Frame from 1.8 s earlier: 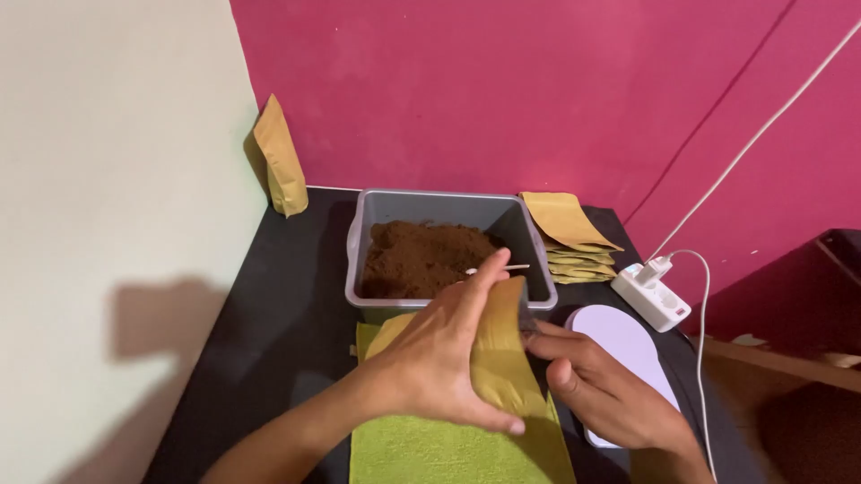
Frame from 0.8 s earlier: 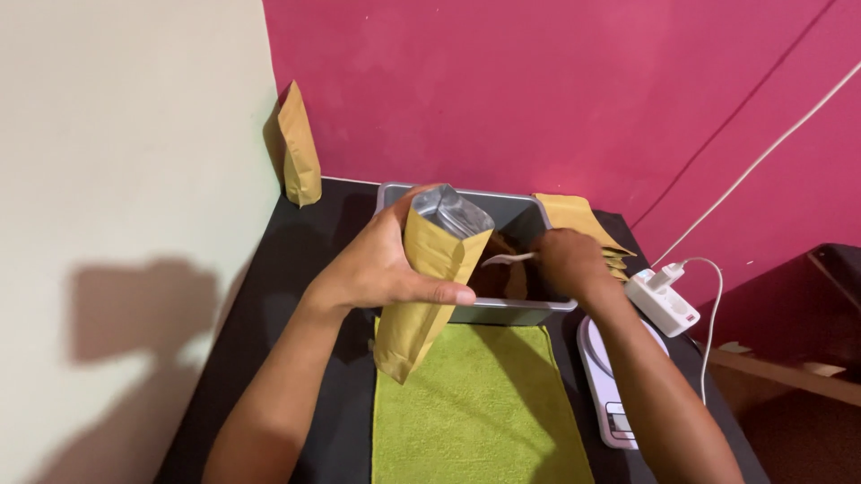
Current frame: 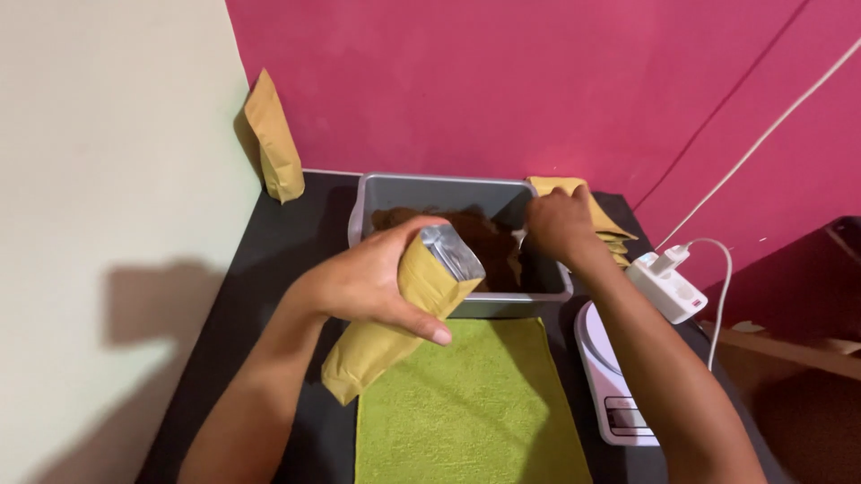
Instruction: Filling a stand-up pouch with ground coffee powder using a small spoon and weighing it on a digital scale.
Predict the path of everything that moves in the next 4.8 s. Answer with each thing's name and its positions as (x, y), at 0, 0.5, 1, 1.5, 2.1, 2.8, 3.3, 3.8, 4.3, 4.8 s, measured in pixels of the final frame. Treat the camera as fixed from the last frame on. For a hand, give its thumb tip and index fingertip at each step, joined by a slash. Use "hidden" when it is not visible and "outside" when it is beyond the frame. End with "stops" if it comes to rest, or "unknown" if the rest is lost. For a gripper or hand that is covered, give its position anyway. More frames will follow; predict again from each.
yellow foil-lined stand-up pouch: (408, 307) (408, 296) (406, 294) (401, 295) (407, 307) (405, 312) (401, 310) (399, 309) (397, 314) (392, 316)
small white plastic spoon: (521, 235) (496, 233) (525, 218) (494, 231) (501, 234) (526, 238) (474, 227) (478, 250) (504, 249) (511, 245)
left hand: (436, 346)/(444, 234) (443, 342)/(446, 224) (438, 331)/(436, 214) (436, 336)/(435, 215) (423, 354)/(452, 242) (421, 358)/(453, 249) (424, 359)/(455, 249) (422, 356)/(452, 249) (415, 358)/(448, 252) (418, 356)/(441, 250)
right hand: (536, 228)/(542, 223) (510, 232)/(512, 224) (540, 195)/(539, 199) (503, 218)/(512, 217) (513, 223)/(517, 227) (539, 211)/(539, 213) (484, 230)/(491, 224) (492, 250)/(493, 241) (517, 233)/(518, 235) (519, 227)/(521, 229)

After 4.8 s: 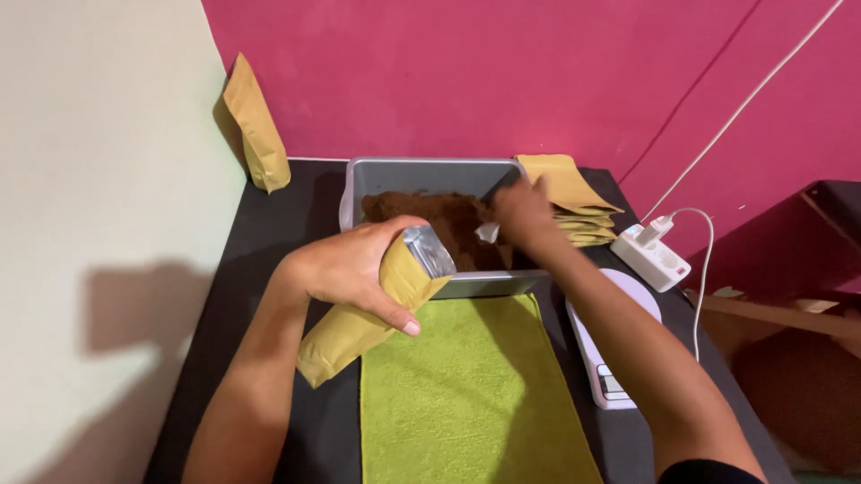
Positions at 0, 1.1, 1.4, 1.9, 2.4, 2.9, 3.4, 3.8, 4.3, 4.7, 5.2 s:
yellow foil-lined stand-up pouch: (379, 301) (392, 303) (409, 324) (413, 332) (414, 350) (390, 361) (400, 344) (369, 306) (369, 301) (369, 295) (366, 292)
small white plastic spoon: (495, 229) (502, 218) (493, 224) (498, 230) (487, 240) (481, 229) (481, 218) (491, 236) (493, 233) stops
left hand: (406, 338)/(425, 235) (428, 337)/(427, 239) (435, 378)/(427, 256) (414, 385)/(410, 282) (409, 390)/(404, 303) (414, 410)/(396, 295) (432, 394)/(412, 287) (400, 346)/(386, 254) (403, 331)/(379, 253) (403, 321)/(376, 247) (401, 313)/(377, 243)
right hand: (503, 211)/(506, 213) (510, 207)/(513, 206) (503, 216)/(504, 218) (512, 223)/(510, 229) (498, 235)/(499, 240) (494, 226)/(499, 231) (496, 213)/(494, 219) (504, 221)/(501, 231) (494, 231)/(494, 232) (498, 228)/(488, 223) (499, 227)/(492, 223)

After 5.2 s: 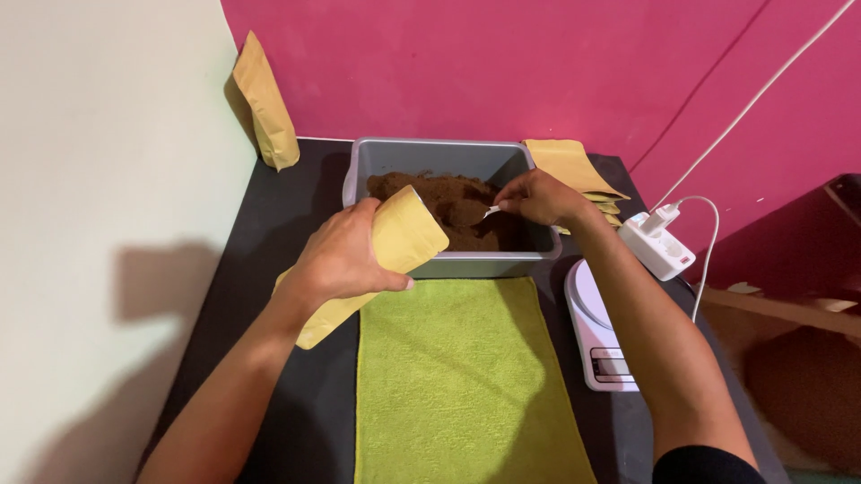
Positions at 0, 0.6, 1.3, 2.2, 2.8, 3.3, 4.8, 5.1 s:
yellow foil-lined stand-up pouch: (369, 263) (356, 243) (357, 232) (392, 229) (397, 251) (398, 238) (410, 219) (405, 233)
small white plastic spoon: (495, 208) (500, 202) (504, 199) (523, 182) (519, 179) (517, 168) (483, 164) (525, 161)
left hand: (402, 284)/(381, 217) (387, 280)/(381, 205) (388, 265)/(382, 199) (423, 260)/(411, 200) (432, 271)/(405, 217) (432, 258)/(406, 206) (444, 241)/(417, 165) (427, 281)/(389, 163)
right hand: (503, 208)/(497, 203) (510, 201)/(504, 194) (513, 198)/(508, 192) (535, 183)/(530, 178) (530, 177)/(526, 178) (531, 169)/(525, 171) (490, 171)/(490, 165) (547, 168)/(544, 157)

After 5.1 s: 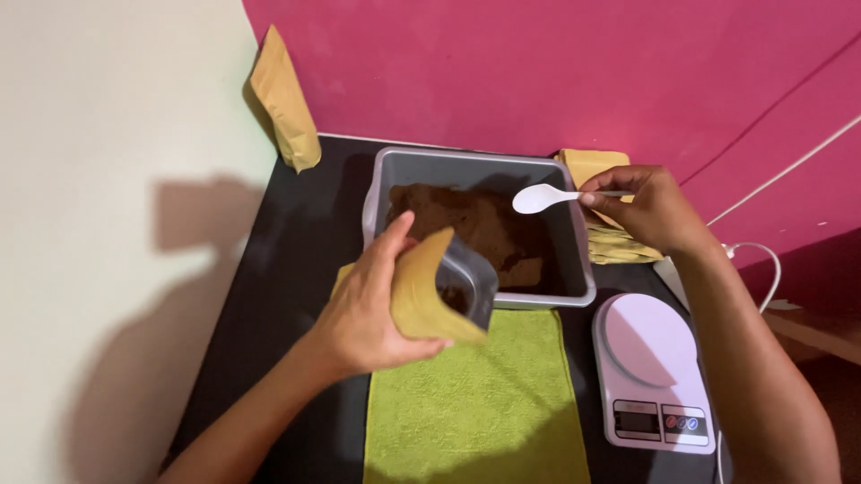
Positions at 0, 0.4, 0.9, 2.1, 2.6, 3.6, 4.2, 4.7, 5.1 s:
yellow foil-lined stand-up pouch: (420, 290) (394, 384) (387, 322) (402, 319) (401, 317) (405, 311) (404, 310) (405, 305) (402, 299)
small white plastic spoon: (562, 196) (539, 210) (490, 242) (500, 238) (539, 230) (544, 221) (513, 251) (520, 240) (522, 234)
left hand: (441, 341)/(408, 212) (420, 370)/(344, 316) (425, 370)/(366, 257) (446, 373)/(379, 240) (445, 374)/(380, 237) (448, 367)/(383, 232) (447, 365)/(382, 232) (444, 358)/(383, 225) (440, 340)/(380, 201)
right hand: (587, 209)/(584, 195) (567, 210)/(566, 203) (506, 240)/(505, 235) (507, 250)/(512, 248) (558, 228)/(568, 233) (559, 217)/(564, 221) (521, 246)/(523, 250) (534, 240)/(525, 229) (538, 235)/(530, 230)

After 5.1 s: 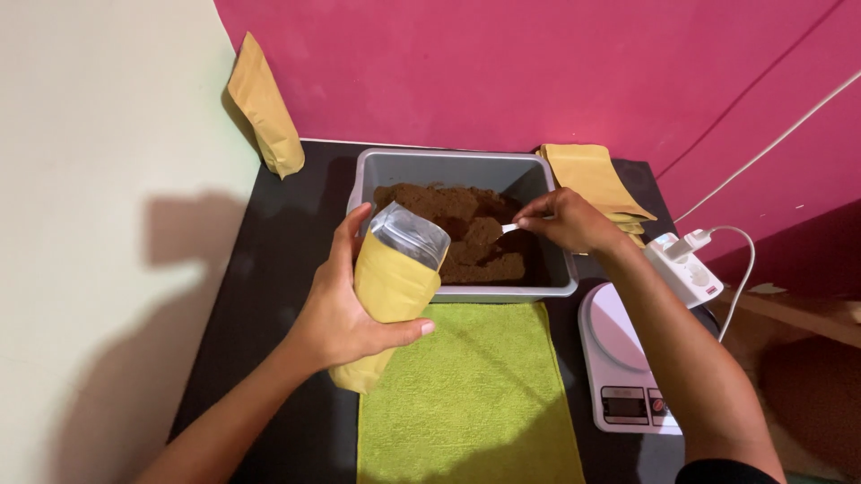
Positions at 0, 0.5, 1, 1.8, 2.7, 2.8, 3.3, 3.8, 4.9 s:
yellow foil-lined stand-up pouch: (390, 293) (377, 268) (387, 263) (400, 241) (416, 233) (402, 255) (380, 368) (388, 334) (393, 325)
small white plastic spoon: (510, 227) (520, 215) (521, 215) (539, 192) (521, 179) (545, 167) (531, 188) (504, 218) (523, 208)
left hand: (428, 331)/(365, 198) (412, 299)/(394, 201) (417, 296)/(405, 202) (436, 274)/(427, 200) (445, 285)/(395, 153) (437, 299)/(361, 179) (443, 376)/(334, 292) (429, 379)/(356, 256) (429, 370)/(373, 256)
right hand: (526, 228)/(518, 223) (537, 214)/(529, 211) (538, 214)/(528, 206) (561, 194)/(551, 188) (557, 182)/(559, 175) (577, 175)/(577, 162) (557, 191)/(554, 188) (523, 220)/(522, 214) (539, 206)/(542, 212)

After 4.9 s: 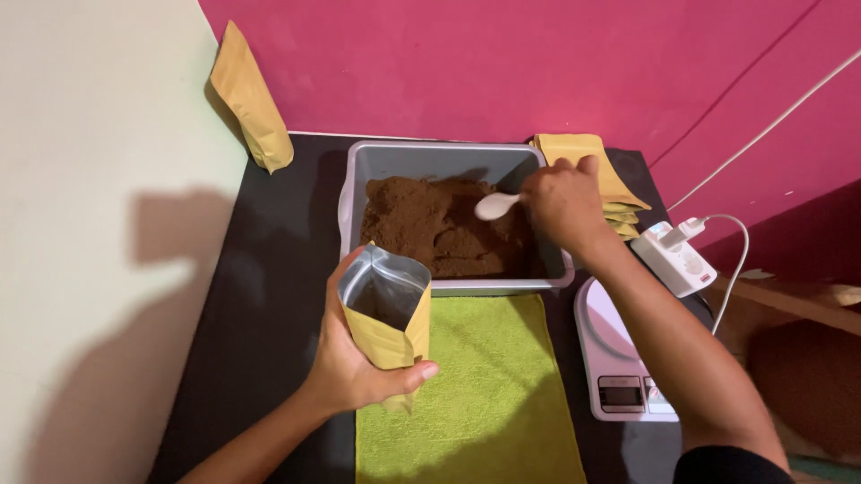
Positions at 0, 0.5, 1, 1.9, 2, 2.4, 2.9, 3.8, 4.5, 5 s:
yellow foil-lined stand-up pouch: (387, 323) (391, 323) (388, 321) (383, 289) (382, 284) (374, 270) (375, 261) (381, 238) (424, 213) (422, 264)
small white plastic spoon: (515, 199) (503, 217) (521, 221) (502, 225) (506, 220) (512, 210) (514, 206) (523, 188) (489, 164) (544, 158)
left hand: (425, 367)/(365, 254) (431, 367)/(371, 252) (426, 363)/(365, 249) (417, 327)/(354, 207) (412, 318)/(355, 198) (406, 308)/(383, 183) (409, 291)/(386, 172) (416, 264)/(408, 161) (452, 249)/(426, 121) (465, 302)/(352, 200)
right hand: (531, 196)/(534, 202) (531, 219)/(524, 226) (534, 214)/(537, 221) (516, 222)/(514, 221) (518, 219)/(516, 216) (528, 210)/(522, 204) (530, 207)/(525, 199) (545, 189)/(539, 187) (495, 183)/(489, 171) (574, 155)/(570, 142)

